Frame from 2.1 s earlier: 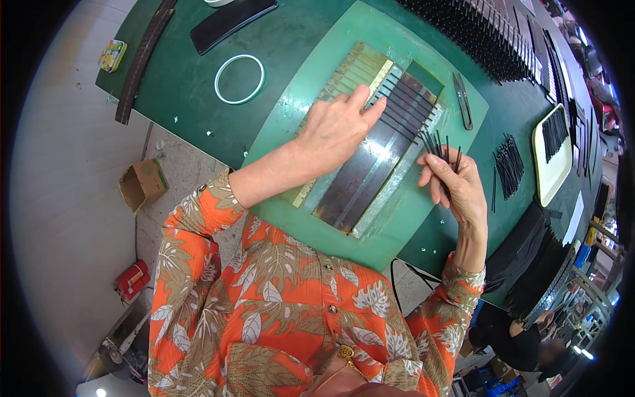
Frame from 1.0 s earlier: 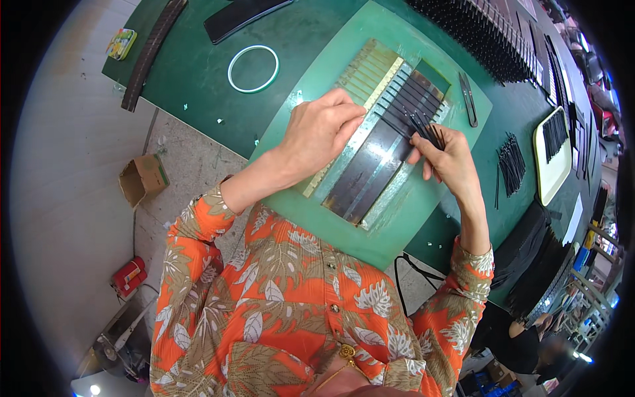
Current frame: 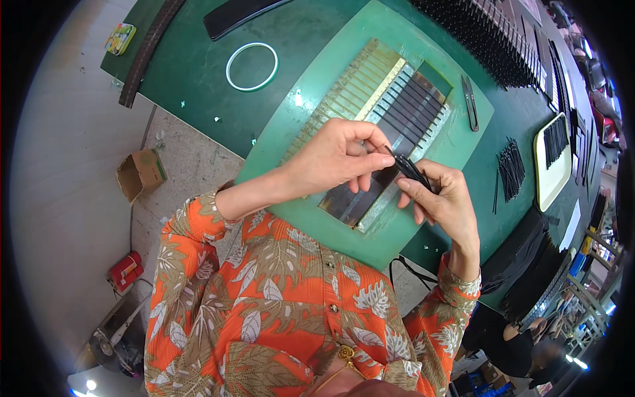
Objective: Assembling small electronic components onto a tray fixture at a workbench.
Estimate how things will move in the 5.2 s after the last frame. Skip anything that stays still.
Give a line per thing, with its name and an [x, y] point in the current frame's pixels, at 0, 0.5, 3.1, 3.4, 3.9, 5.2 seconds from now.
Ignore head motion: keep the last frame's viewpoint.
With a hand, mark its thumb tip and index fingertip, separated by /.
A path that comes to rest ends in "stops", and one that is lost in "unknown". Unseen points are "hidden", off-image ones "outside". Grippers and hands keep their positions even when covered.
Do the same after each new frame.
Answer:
bundle of thin black sticks: [413, 172] [411, 158] [427, 161] [406, 172] [405, 152] [391, 174]
thin black stick: [399, 161] [379, 154] hidden hidden hidden hidden
thin black stick: hidden hidden hidden [375, 165] [379, 144] hidden
left hand: [391, 161]/[387, 161] [359, 142]/[358, 141] [357, 144]/[362, 134] [357, 159]/[360, 158] [347, 143]/[352, 134] [345, 164]/[342, 162]
right hand: [401, 177]/[402, 186] [401, 164]/[399, 173] [421, 165]/[421, 174] [395, 177]/[394, 184] [399, 156]/[399, 165] [386, 180]/[386, 188]

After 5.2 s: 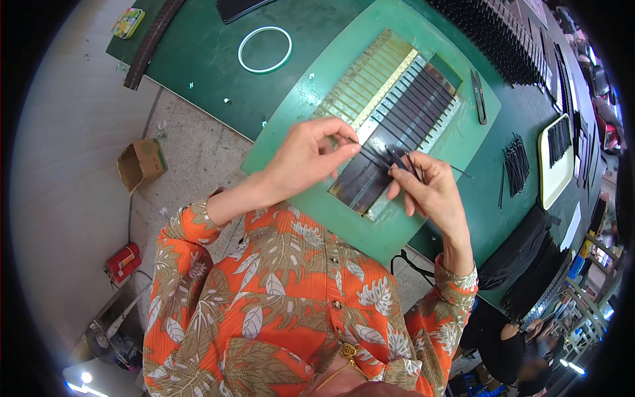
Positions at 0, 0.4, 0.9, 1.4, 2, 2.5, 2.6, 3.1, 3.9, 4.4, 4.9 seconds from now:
bundle of thin black sticks: [401, 164] [412, 149] [426, 155] [399, 174] [402, 152] [406, 152] [417, 156] [394, 172] [399, 156] [393, 176] [394, 160]
thin black stick: [375, 157] [386, 140] [393, 144] [393, 144] hidden hidden hidden hidden hidden hidden hidden
thin black stick: hidden hidden hidden [386, 171] [381, 145] [386, 148] [390, 150] [390, 150] hidden hidden hidden
thin black stick: hidden hidden hidden hidden hidden hidden hidden [369, 169] [382, 153] hidden hidden
left hand: [356, 151]/[352, 149] [352, 138]/[359, 127] [352, 144]/[367, 130] [373, 166]/[371, 167] [348, 145]/[358, 130] [348, 150]/[363, 136] [352, 151]/[363, 136] [349, 155]/[346, 160] [342, 154]/[358, 140] [364, 172]/[364, 161] [341, 155]/[344, 144]
right hand: [395, 169]/[395, 178] [408, 154]/[407, 163] [417, 156]/[418, 167] [397, 185]/[398, 193] [402, 159]/[401, 166] [408, 158]/[408, 167] [417, 163]/[417, 173] [395, 178]/[392, 187] [400, 163]/[399, 172] [402, 181]/[401, 191] [392, 168]/[390, 176]

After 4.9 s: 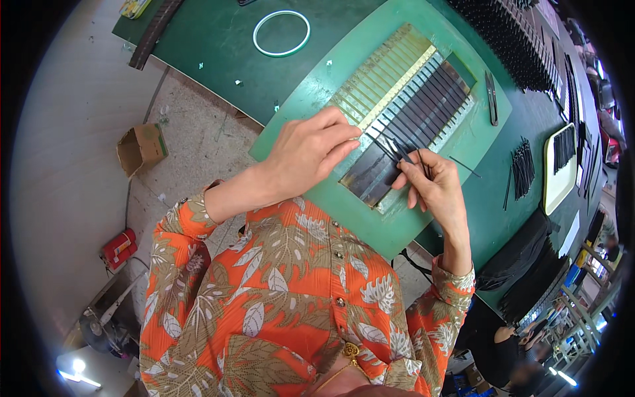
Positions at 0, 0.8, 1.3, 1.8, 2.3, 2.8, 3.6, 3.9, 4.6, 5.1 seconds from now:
bundle of thin black sticks: [405, 154] [430, 162] [430, 172] [420, 174] [409, 175] [397, 194] [405, 163] [404, 162] [384, 194] [397, 167]
thin black stick: [382, 147] [395, 155] [398, 156] [393, 153] [393, 153] [393, 153] hidden hidden hidden hidden
thin black stick: hidden hidden hidden hidden hidden [377, 188] [379, 152] [385, 156] hidden hidden
thin black stick: hidden hidden hidden hidden hidden hidden hidden hidden [374, 191] [371, 159]
left hand: [353, 144]/[357, 134] [343, 153]/[366, 138] [336, 149]/[374, 135] [333, 146]/[372, 134] [354, 149]/[379, 135] [361, 178]/[357, 177] [347, 148]/[355, 137] [342, 155]/[368, 141] [361, 190]/[357, 187] [343, 154]/[342, 145]
right hand: [403, 161]/[400, 170] [428, 168]/[424, 176] [428, 176]/[422, 184] unknown

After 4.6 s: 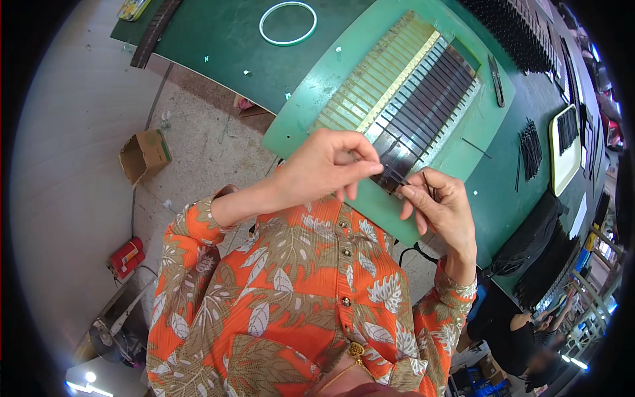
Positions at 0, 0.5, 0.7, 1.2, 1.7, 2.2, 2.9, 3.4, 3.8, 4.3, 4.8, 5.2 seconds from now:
bundle of thin black sticks: [401, 180] [411, 153] [411, 153] [409, 153] [414, 179] [419, 163] [424, 162] [405, 202] hidden hidden hidden hidden
thin black stick: [392, 176] [386, 145] [387, 145] [392, 147] [399, 152] hidden hidden hidden hidden hidden hidden hidden
thin black stick: hidden hidden hidden hidden hidden hidden hidden hidden [374, 173] [380, 157] [386, 162] hidden
left hand: [379, 176]/[374, 174] [357, 141]/[356, 132] [353, 143]/[364, 130] [355, 149]/[370, 135] [379, 168]/[381, 156] [352, 148]/[348, 141] [351, 157]/[367, 142] [385, 189]/[384, 179] [356, 160]/[350, 154] [345, 160]/[354, 146] [340, 164]/[362, 150] [364, 188]/[377, 171]
right hand: [405, 186]/[404, 194] [410, 159]/[408, 164] [411, 159]/[409, 166] [411, 159]/[409, 166] [416, 180]/[414, 187] [401, 164]/[397, 170] [409, 162]/[407, 169] [381, 199]/[385, 170] [396, 180]/[391, 186] [404, 171]/[400, 177] [412, 177]/[415, 184] [391, 195]/[404, 154]

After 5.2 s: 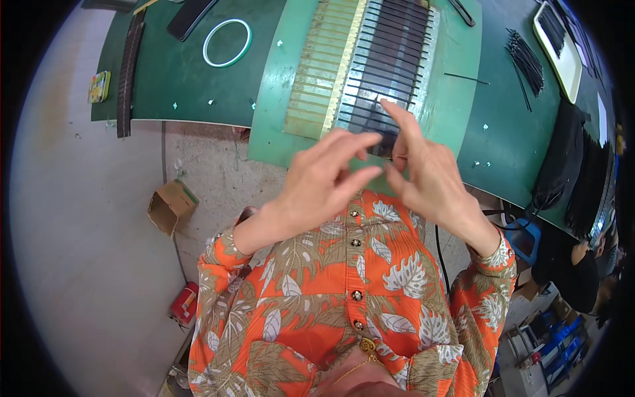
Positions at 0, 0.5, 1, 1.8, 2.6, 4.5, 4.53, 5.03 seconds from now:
roll of thin green tape: [227, 43] [227, 43] [227, 43] [227, 43] [227, 43] [302, 213] [291, 221] [303, 246]
dark metal thread snips: [461, 10] [461, 10] [461, 10] [461, 10] outside [454, 38] [453, 34] outside
thin black stick: hidden [359, 164] [352, 137] [372, 139] stops
left hand: [361, 164]/[367, 142] [334, 162]/[331, 166] [327, 140]/[322, 133] [318, 163]/[343, 134] [230, 78]/[228, 56] [307, 189]/[325, 151] [302, 203]/[320, 164] [322, 300]/[331, 265]
right hand: [394, 161]/[388, 114] [389, 175]/[382, 165] [391, 143]/[387, 144] [403, 143]/[405, 149] [463, 12]/outside [447, 34]/[448, 28] [453, 22]/[456, 16] outside

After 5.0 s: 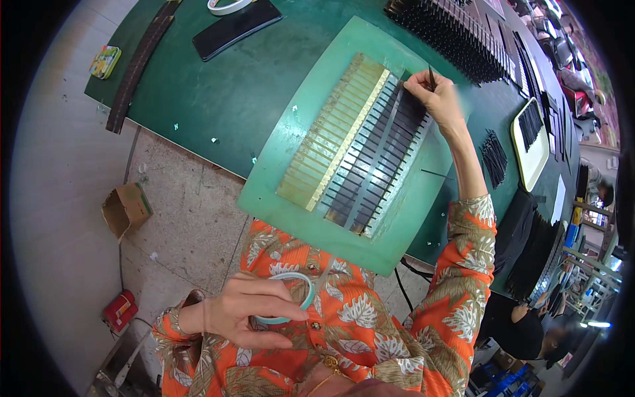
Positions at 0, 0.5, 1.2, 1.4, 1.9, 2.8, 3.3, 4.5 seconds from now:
roll of thin green tape: [284, 298] [285, 290] [286, 288] [284, 286] [289, 280] [288, 278] [288, 273] hidden
right hand: [406, 83]/[409, 85] [404, 86]/[409, 88] [407, 86]/[411, 84] [429, 104]/[422, 81] [422, 133]/[400, 91] [436, 135]/[410, 89] [422, 131]/[403, 89] [412, 160]/[390, 113]

